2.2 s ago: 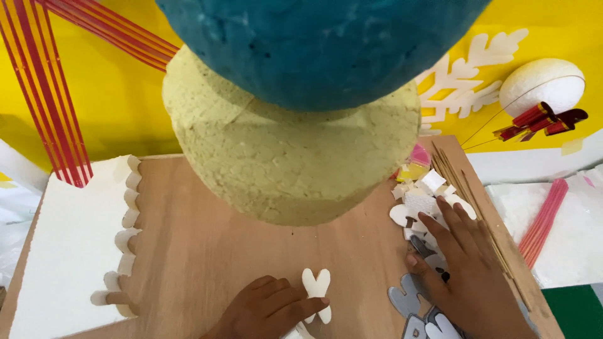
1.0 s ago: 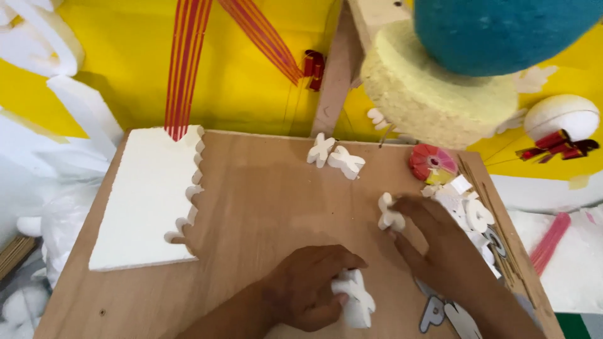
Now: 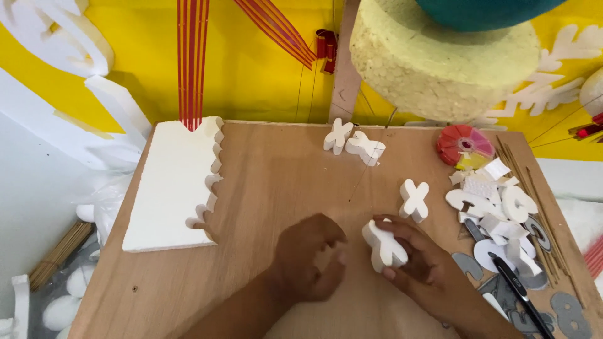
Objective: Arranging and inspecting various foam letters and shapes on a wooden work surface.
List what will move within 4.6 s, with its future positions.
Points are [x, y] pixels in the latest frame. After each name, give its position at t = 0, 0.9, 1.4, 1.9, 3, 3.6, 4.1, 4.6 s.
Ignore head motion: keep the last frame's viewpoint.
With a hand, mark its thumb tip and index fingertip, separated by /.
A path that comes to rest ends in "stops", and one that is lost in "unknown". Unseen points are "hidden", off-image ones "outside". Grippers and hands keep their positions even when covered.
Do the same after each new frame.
thick white foam letter X: [384, 246] [359, 182] [363, 178] [355, 179] [346, 176] stops
left hand: [341, 251]/[341, 246] [321, 197]/[332, 174] [326, 198]/[337, 173] [327, 205]/[344, 180] [335, 203]/[340, 177] [334, 199]/[343, 178] stops
right hand: [383, 270]/[378, 228] [368, 206]/[369, 181] [380, 193]/[369, 179] [371, 195]/[357, 178] [374, 200]/[353, 172] [376, 203]/[354, 179] stops

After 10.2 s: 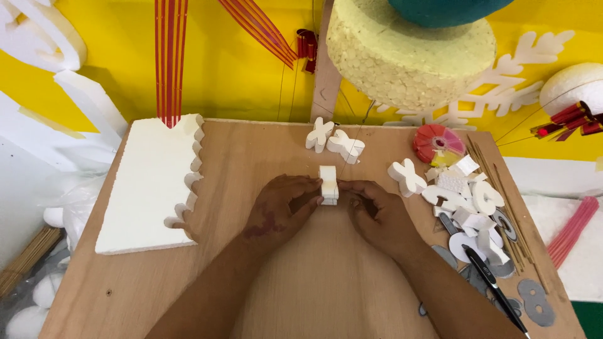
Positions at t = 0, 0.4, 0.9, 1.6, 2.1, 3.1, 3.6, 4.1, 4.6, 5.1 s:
thick white foam letter X: [329, 185] [329, 186] [328, 187] [328, 189] [329, 191] [329, 194] [329, 195] stops
left hand: [317, 198]/[321, 183] [317, 199]/[319, 184] [318, 201]/[320, 187] [318, 203]/[318, 189] [319, 206]/[318, 191] [318, 208]/[319, 193] [319, 209]/[317, 195] [319, 211]/[317, 198] stops

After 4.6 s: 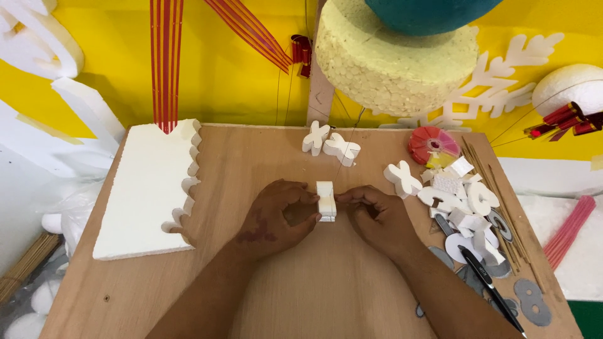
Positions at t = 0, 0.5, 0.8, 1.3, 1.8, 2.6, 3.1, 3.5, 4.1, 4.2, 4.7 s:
thick white foam letter X: [326, 202] [326, 202] [326, 204] [326, 205] [327, 207] [327, 209] [327, 211] [328, 212] stops
left hand: [315, 216]/[313, 202] [315, 217]/[313, 203] [316, 219]/[314, 205] [316, 221]/[314, 206] [316, 223]/[313, 208] [316, 225]/[315, 210] [318, 224]/[315, 210] [318, 226]/[315, 212] stops
right hand: [357, 205]/[339, 199] [357, 207]/[340, 201] [357, 209]/[339, 201] [356, 209]/[340, 203] [356, 209]/[340, 204] [356, 213]/[341, 207] [357, 212]/[341, 208] stops

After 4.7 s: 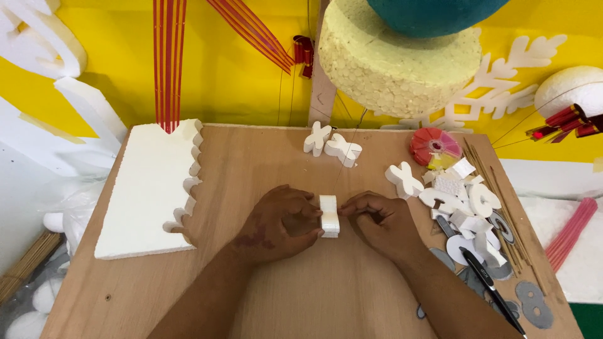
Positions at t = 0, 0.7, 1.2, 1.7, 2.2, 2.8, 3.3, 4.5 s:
thick white foam letter X: [329, 217] [329, 220] [330, 236] [310, 249] [296, 230] [294, 232] [278, 205] [273, 207]
thin white foam X slice: hidden hidden hidden [367, 238] [463, 188] hidden hidden hidden
left hand: [318, 231]/[316, 216] [318, 236]/[314, 222] [316, 255]/[320, 236] [291, 272]/[292, 260] [275, 240]/[286, 225] [277, 241]/[282, 233] [268, 236]/[267, 203] [263, 237]/[271, 213]
right hand: [358, 214]/[343, 213] [359, 218]/[342, 216] [344, 253]/[341, 242] [388, 258]/[372, 242] [496, 205]/[482, 184] [437, 223]/[423, 218] [428, 223]/[415, 209] [388, 242]/[376, 226]

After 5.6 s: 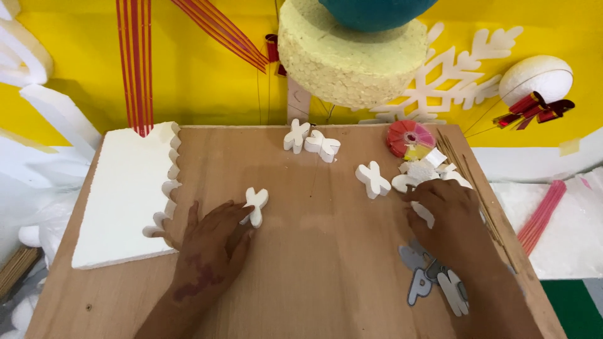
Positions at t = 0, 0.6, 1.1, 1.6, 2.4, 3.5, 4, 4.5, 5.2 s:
thick white foam letter X: [254, 205] [313, 258] [348, 199] [322, 209] [342, 231] [307, 172] stops
white foam letter X: [373, 179] [373, 179] [373, 179] [364, 174] [368, 152] stops
left hand: [246, 233]/[250, 210] [304, 287]/[305, 264] [271, 238]/[275, 220] [265, 201]/[270, 187] [266, 201]/[272, 190] [294, 188]/[305, 176] [293, 192]/[304, 179] stops
right hand: [409, 213]/[403, 198] [321, 283]/[312, 267] [370, 219]/[343, 200] [381, 191]/[368, 173] [364, 231]/[343, 215] [320, 183]/[309, 169] [321, 185]/[314, 172] stops

